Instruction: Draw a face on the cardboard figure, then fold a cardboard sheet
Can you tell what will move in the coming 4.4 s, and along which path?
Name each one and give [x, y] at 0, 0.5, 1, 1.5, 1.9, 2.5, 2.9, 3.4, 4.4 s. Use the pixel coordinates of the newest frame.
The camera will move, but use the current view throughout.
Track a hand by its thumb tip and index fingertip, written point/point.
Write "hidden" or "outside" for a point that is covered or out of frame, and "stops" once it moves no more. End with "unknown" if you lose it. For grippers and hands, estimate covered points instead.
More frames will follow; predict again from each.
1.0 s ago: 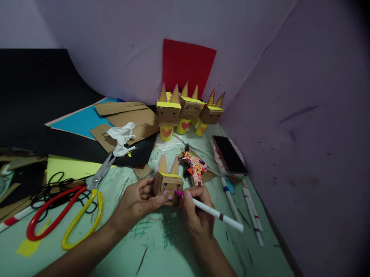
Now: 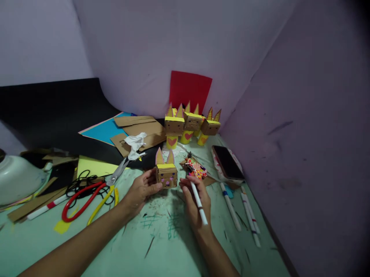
cardboard animal head with pink nose: [166, 175] [170, 183] [172, 181] stops
left hand: [166, 184]/[165, 169] [171, 202]/[176, 179] [168, 202]/[176, 176] [164, 197]/[170, 174] [165, 195]/[170, 174] [168, 194]/[169, 179] stops
right hand: [185, 186]/[187, 179] [183, 189]/[188, 181] [183, 188]/[188, 180] [181, 189]/[187, 180] [187, 186]/[189, 180] [183, 189]/[184, 191] [185, 189]/[185, 194] stops

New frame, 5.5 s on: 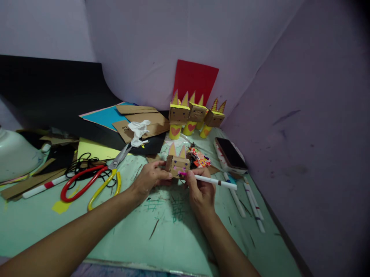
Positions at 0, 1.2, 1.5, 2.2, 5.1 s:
white marker with pink tip: [208, 180] [207, 184] [208, 185] [206, 188] hidden
left hand: [174, 176]/[172, 165] [175, 176]/[172, 164] [175, 176]/[171, 164] [169, 174]/[170, 157] [106, 167]/[111, 161]
right hand: [188, 171]/[187, 177] [187, 173]/[186, 178] [187, 173]/[187, 179] [195, 171]/[196, 166] unknown

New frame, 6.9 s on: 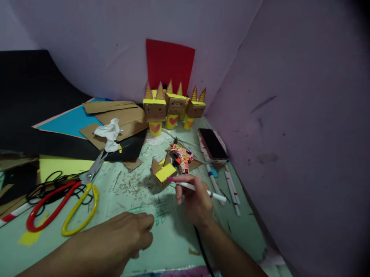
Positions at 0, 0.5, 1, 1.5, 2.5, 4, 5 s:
cardboard animal head with pink nose: [164, 173] [164, 173] [164, 173] [164, 173] [164, 173] [153, 177] [155, 176]
white marker with pink tip: [198, 189] [186, 215] [176, 224] [182, 206] [237, 210] hidden hidden
small white marker cap: hidden [139, 190] [145, 191] [151, 205] hidden hidden hidden
left hand: [127, 252]/[135, 262] [144, 185]/[142, 186] [147, 190]/[146, 186] [148, 208]/[151, 218] [145, 196]/[150, 188] [147, 183]/[147, 165] [146, 191]/[154, 167]
right hand: [196, 175]/[172, 180] [167, 204]/[168, 206] [160, 210]/[157, 214] [168, 201]/[170, 204] [227, 208]/[222, 193] [168, 186]/[171, 158] [162, 190]/[168, 161]

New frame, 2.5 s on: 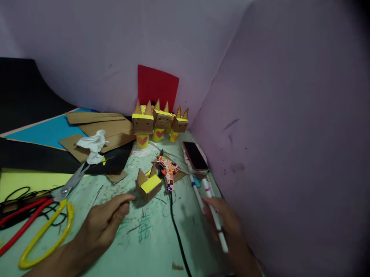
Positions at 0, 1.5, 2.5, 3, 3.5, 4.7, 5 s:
cardboard animal head with pink nose: [149, 185] [137, 189] [140, 187] [141, 188] [139, 186] [130, 175] [133, 178]
left hand: [128, 210]/[134, 201] [131, 194]/[132, 177] [130, 203]/[139, 179] [130, 201]/[134, 179] [130, 199]/[135, 177] [119, 180]/[127, 179] [122, 183]/[130, 182]
right hand: [207, 216]/[202, 202] [152, 197]/[157, 170] [147, 200]/[154, 173] [148, 195]/[157, 174] [146, 195]/[154, 175] [148, 189]/[152, 179] [133, 197]/[131, 194]

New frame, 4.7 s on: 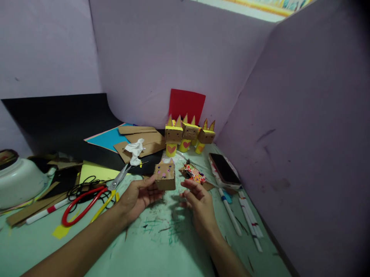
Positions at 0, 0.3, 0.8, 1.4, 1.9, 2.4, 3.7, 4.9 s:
cardboard animal head with pink nose: [165, 175] [168, 177] [155, 163] [174, 186] [163, 174] [174, 192] [199, 153] [197, 153]
left hand: [156, 178]/[163, 178] [159, 181]/[165, 181] [152, 172]/[153, 168] [168, 198]/[174, 182] [157, 185]/[159, 167] [165, 205]/[170, 178] [163, 195]/[163, 190] [119, 156]/[123, 161]
right hand: [181, 190]/[183, 182] [169, 193]/[165, 193] [165, 226]/[178, 246] [158, 201]/[161, 212] [180, 198]/[181, 195] [176, 202]/[180, 178] [201, 151]/[203, 149] [144, 164]/[129, 181]

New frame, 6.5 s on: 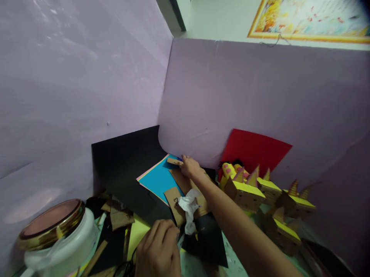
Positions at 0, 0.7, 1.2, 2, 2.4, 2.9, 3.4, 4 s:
cardboard sheet with shipping label: [192, 189] [192, 189] [194, 183] [186, 169] [213, 151] outside outside outside
crumpled white tissue: [188, 209] [189, 222] [188, 212] stops
long cardboard strip: [176, 162] [171, 154] stops
left hand: [169, 236]/[179, 235] [168, 234]/[179, 234] [171, 239]/[181, 234] [169, 235]/[180, 234] [170, 230]/[177, 228] outside/[205, 256] outside/[192, 258] outside/[198, 266]
right hand: [180, 168]/[182, 163] [198, 207]/[200, 207] [201, 207]/[200, 201] [191, 183]/[186, 171] [256, 169]/[242, 166] unknown

